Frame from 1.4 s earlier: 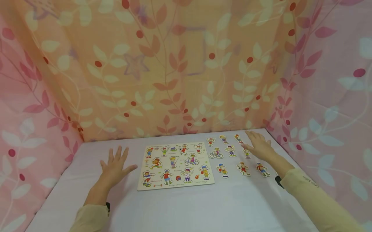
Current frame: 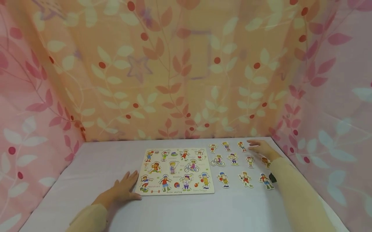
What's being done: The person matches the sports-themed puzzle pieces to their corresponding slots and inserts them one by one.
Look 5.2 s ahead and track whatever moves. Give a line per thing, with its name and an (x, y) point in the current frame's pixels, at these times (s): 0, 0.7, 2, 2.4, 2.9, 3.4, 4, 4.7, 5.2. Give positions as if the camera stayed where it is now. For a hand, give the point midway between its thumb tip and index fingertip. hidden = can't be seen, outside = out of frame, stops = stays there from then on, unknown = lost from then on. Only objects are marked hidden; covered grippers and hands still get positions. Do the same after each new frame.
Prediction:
puzzle piece of child in orange top and blue trousers: (242, 146) (242, 146) (244, 143) (243, 140) (240, 140) (238, 142) (230, 143) (216, 145) (207, 146)
right hand: (248, 146) (243, 147) (243, 144) (242, 141) (239, 142) (238, 143) (229, 144) (215, 145) (206, 146)

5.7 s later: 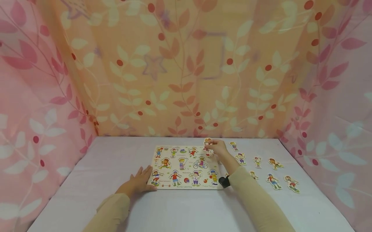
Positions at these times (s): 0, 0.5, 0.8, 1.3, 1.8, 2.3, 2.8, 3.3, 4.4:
puzzle piece of child in orange top and blue trousers: (208, 144) (201, 145) (198, 145) (191, 147) (185, 148) (174, 149) (165, 151) (159, 151) (159, 153)
right hand: (205, 145) (199, 146) (195, 146) (189, 147) (181, 150) (171, 151) (162, 152) (158, 152) (157, 154)

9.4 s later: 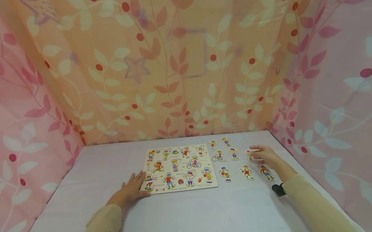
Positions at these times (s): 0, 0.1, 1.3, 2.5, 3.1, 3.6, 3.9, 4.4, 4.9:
puzzle piece of child in yellow-green top: (250, 155) (250, 155) (251, 155) (248, 153) (245, 150) (238, 149) (229, 149) (219, 149) (211, 149)
right hand: (250, 152) (251, 153) (250, 157) (249, 154) (245, 152) (236, 152) (228, 151) (218, 151) (210, 151)

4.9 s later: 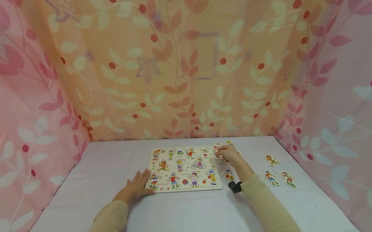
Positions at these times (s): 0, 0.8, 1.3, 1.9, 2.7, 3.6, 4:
puzzle piece of child in yellow-green top: (217, 151) (204, 152) (194, 153) (184, 153) (174, 152) (171, 154) hidden
right hand: (215, 153) (201, 154) (192, 154) (182, 154) (171, 153) (171, 157) unknown

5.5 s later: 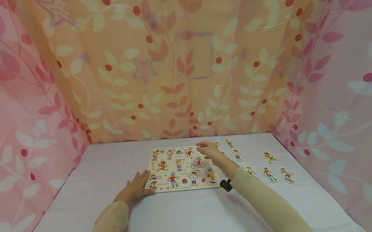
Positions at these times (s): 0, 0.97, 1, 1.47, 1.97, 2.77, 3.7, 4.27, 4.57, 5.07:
puzzle piece of soccer player in red shirt: (249, 171) (249, 171) (249, 171) (249, 171) (249, 171) (250, 173) (247, 171) (245, 164) (240, 163) (229, 161)
right hand: (196, 147) (226, 148) (227, 148) (241, 157) (249, 165) (250, 172) (248, 170) (245, 163) (240, 162) (229, 160)

